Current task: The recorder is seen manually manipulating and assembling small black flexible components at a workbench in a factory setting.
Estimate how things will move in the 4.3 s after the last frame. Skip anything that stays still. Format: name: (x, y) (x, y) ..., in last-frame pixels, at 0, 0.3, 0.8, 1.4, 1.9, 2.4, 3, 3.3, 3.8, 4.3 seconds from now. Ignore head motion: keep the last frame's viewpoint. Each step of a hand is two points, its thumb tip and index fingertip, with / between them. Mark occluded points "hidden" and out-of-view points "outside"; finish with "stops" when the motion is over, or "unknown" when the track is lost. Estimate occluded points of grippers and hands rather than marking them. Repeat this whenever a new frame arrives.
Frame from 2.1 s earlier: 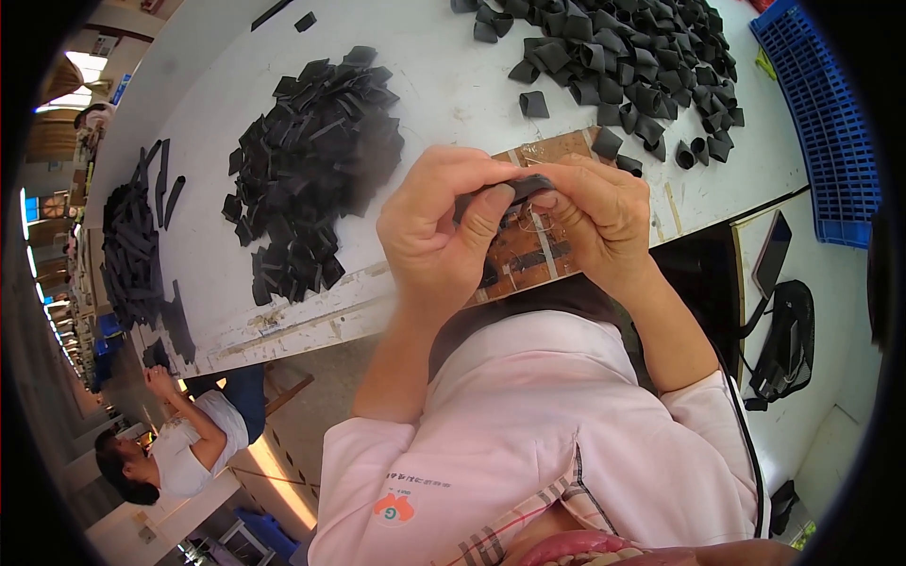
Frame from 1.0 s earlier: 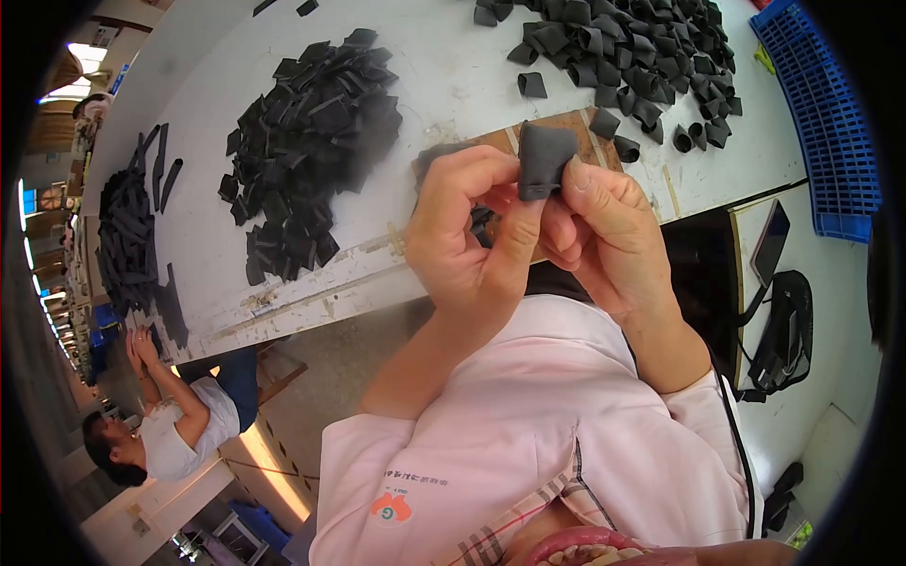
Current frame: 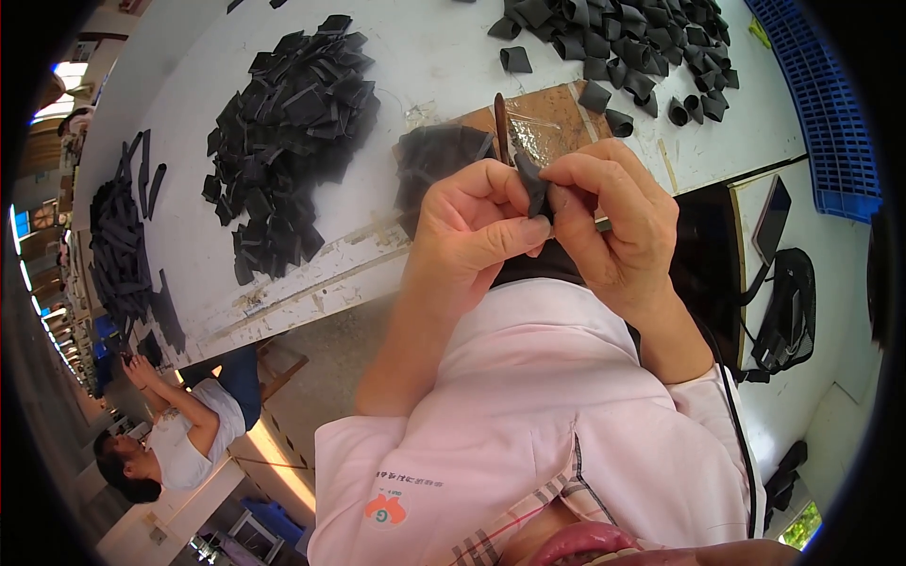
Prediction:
small black fabric sleeve: (534, 190) (516, 168) (541, 202) (523, 179) (555, 219) hidden hidden hidden hidden hidden
small black fabric sleeve: hidden hidden hidden hidden hidden hidden (492, 203) (536, 197) (533, 183) (543, 168)
left hand: (534, 225)/(521, 202) (500, 184)/(490, 175) (524, 202)/(507, 187) (487, 184)/(474, 171) (511, 241)/(503, 231) (455, 195)/(447, 172) (457, 186)/(461, 189) (480, 196)/(506, 184) (526, 192)/(522, 188) (520, 171)/(514, 159)
right hand: (557, 191)/(560, 168) (546, 188)/(548, 163) (551, 168)/(537, 166) (538, 153)/(525, 164) (567, 182)/(563, 197) (601, 148)/(586, 153) (527, 191)/(513, 178) (542, 166)/(527, 179) (545, 172)/(550, 156) (552, 168)/(553, 161)

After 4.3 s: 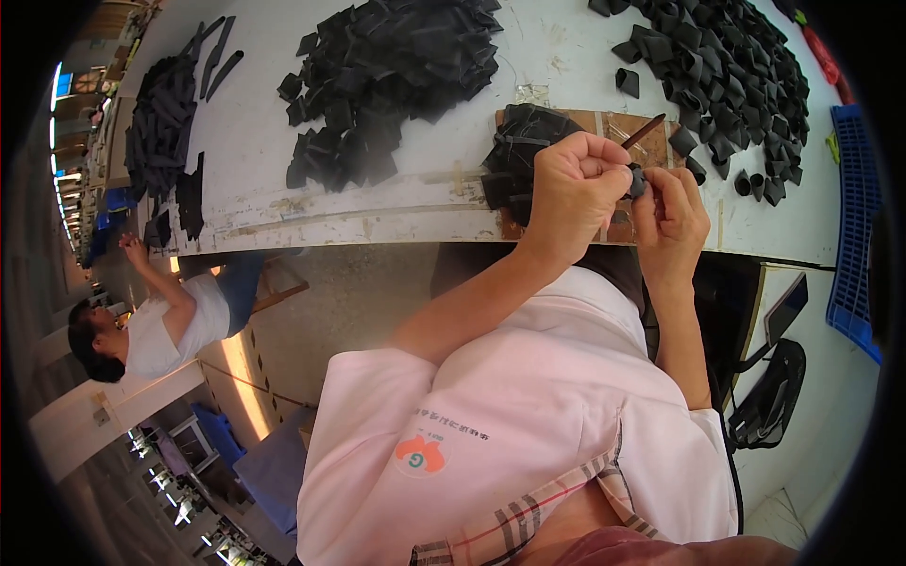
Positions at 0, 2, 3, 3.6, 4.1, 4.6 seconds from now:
small black fabric sleeve: (636, 181) (615, 140) (605, 127) hidden hidden hidden
left hand: (619, 175)/(618, 164) (592, 114)/(603, 96) (564, 101)/(573, 97) (537, 146)/(538, 121) (518, 146)/(516, 140) (517, 147)/(515, 146)
right hand: (641, 185)/(644, 179) (632, 109)/(629, 146) (626, 151)/(642, 147) (699, 108)/(671, 112) (582, 188)/(582, 201) (576, 182)/(585, 178)

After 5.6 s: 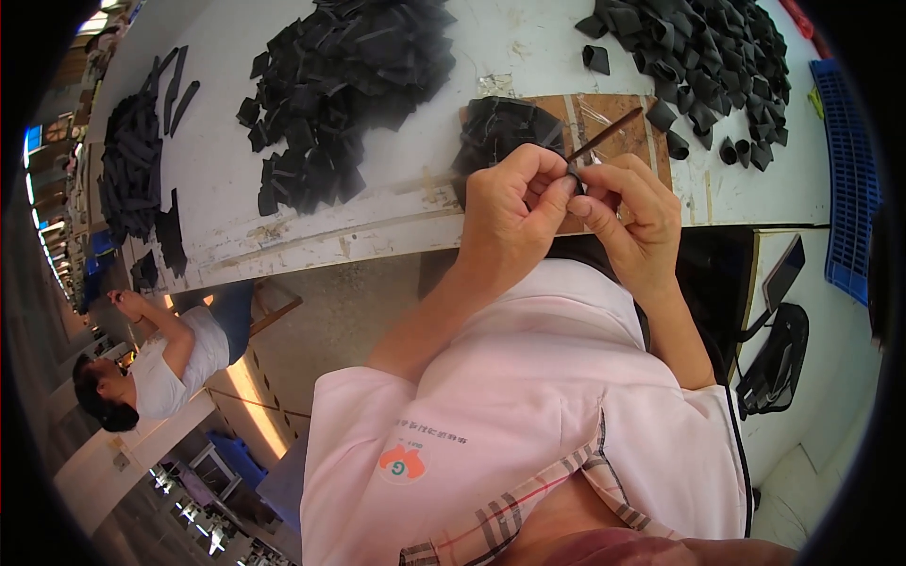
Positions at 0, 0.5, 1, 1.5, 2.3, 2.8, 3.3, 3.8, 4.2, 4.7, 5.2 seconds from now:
small black fabric sleeve: (575, 180) (573, 152) (590, 174) (626, 159) (614, 132) (623, 131) (591, 121) (601, 118) (616, 84) hidden hidden
left hand: (565, 181)/(564, 179) (572, 171)/(568, 164) (591, 186)/(592, 161) (579, 144)/(594, 120) (592, 114)/(580, 59) (595, 115)/(595, 91) (570, 112)/(575, 95) (596, 122)/(602, 104) (551, 115)/(545, 112) (516, 209)/(513, 206) (497, 211)/(491, 194)
right hand: (573, 203)/(585, 175) (588, 172)/(591, 161) (610, 174)/(605, 174) (653, 129)/(637, 162) (626, 108)/(631, 114) (599, 159)/(630, 110) (610, 146)/(626, 139) (602, 136)/(621, 133) (664, 95)/(659, 92) (665, 208)/(651, 215) (592, 253)/(588, 258)

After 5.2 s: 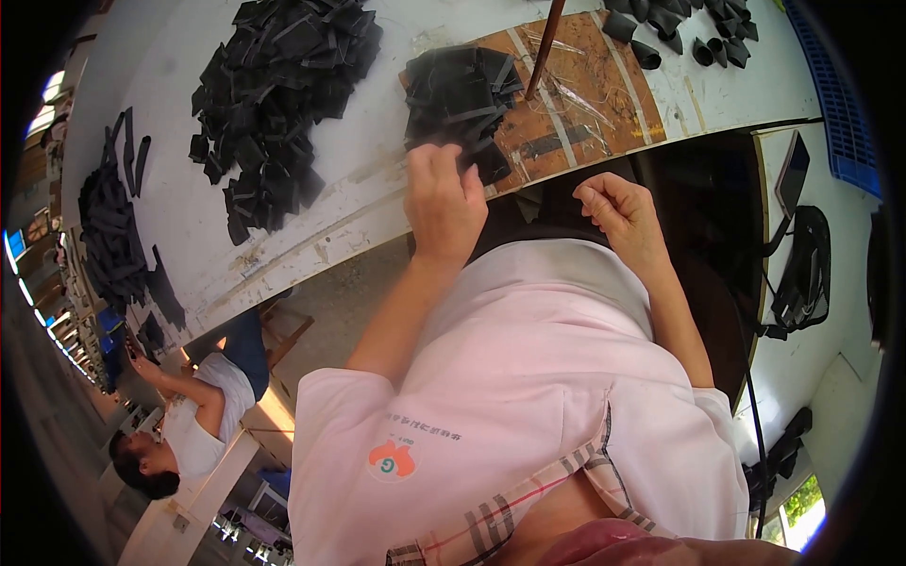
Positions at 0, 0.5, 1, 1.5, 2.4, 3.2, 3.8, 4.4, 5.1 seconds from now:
small black fabric sleeve: hidden (536, 167) (562, 202) (550, 189) (566, 20) (573, 10) (523, 9) outside hidden
left hand: (469, 170)/(457, 153) (501, 182)/(495, 182) (533, 196)/(536, 191) (550, 197)/(546, 195) (509, 24)/outside (550, 5)/outside (455, 17)/outside outside (412, 108)/(397, 95)
right hand: (585, 190)/(582, 197) (545, 172)/(535, 148) (569, 179)/(550, 154) (561, 200)/(568, 189) outside/(581, 20) outside (562, 23)/(573, 14) (565, 12)/outside outside

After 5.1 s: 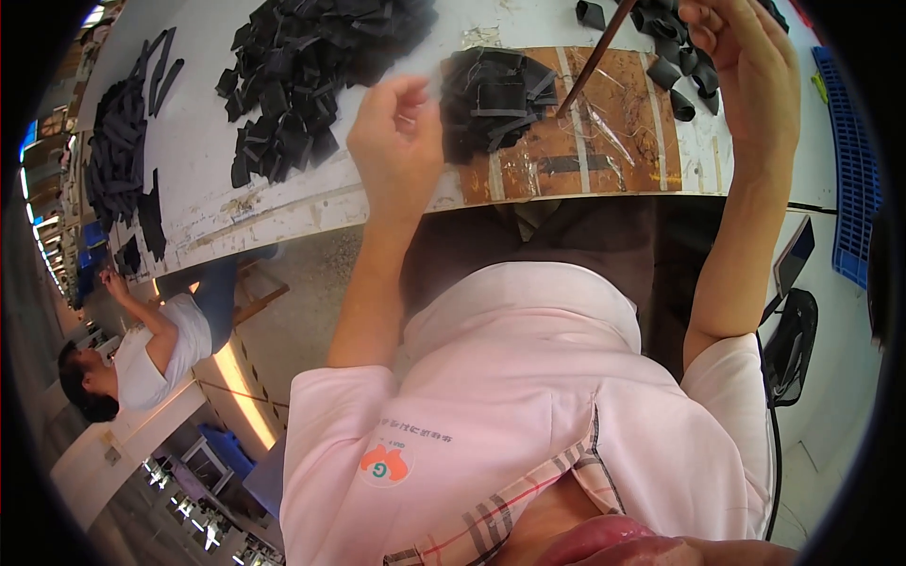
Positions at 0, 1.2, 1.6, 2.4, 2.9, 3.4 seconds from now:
small black fabric sleeve: hidden (499, 177) (521, 174) (514, 190) (524, 163) (557, 124)
left hand: (438, 103)/(427, 87) (480, 165)/(471, 159) (488, 168)/(498, 169) (501, 187)/(503, 186) (507, 157)/(496, 143) (528, 112)/(529, 97)
right hand: outside (508, 208)/(521, 183) (546, 203)/(555, 201) (535, 231)/(544, 213) (544, 163)/(549, 158) (592, 112)/(582, 138)

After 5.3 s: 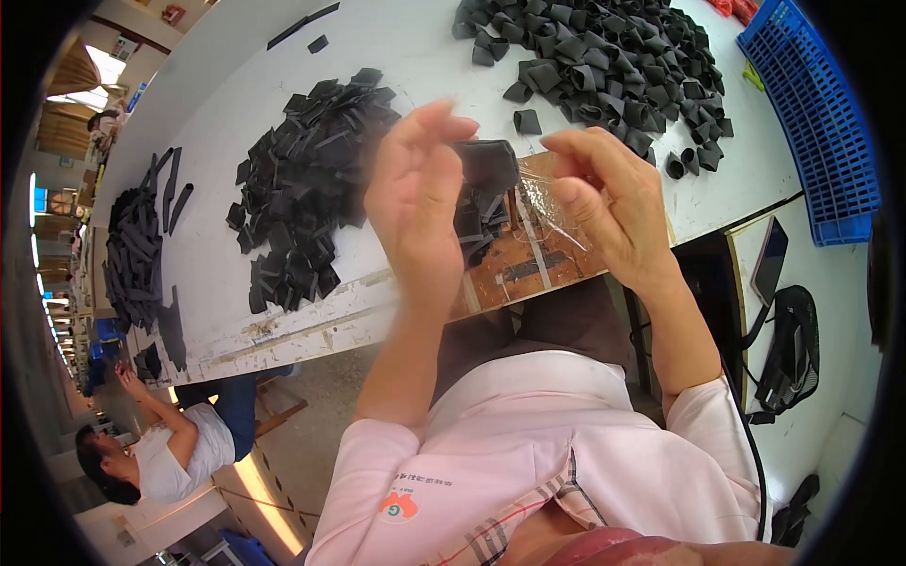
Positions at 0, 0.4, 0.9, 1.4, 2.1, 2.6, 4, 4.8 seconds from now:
small black fabric sleeve: (486, 166) (493, 159) (491, 164) (500, 149) (523, 219) (530, 250) (505, 244) (509, 251)
left hand: (460, 150)/(459, 121) (502, 172)/(499, 163) (487, 173)/(487, 156) (496, 163)/(497, 148) (515, 240)/(506, 232) (502, 268)/(495, 271) (496, 250)/(496, 246) (515, 266)/(509, 262)
right hand: (547, 188)/(557, 166) (522, 178)/(531, 167) (527, 176)/(534, 169) (514, 177)/(540, 186) (543, 247)/(548, 247) (554, 240)/(556, 236) (513, 260)/(518, 245) (519, 264)/(527, 255)

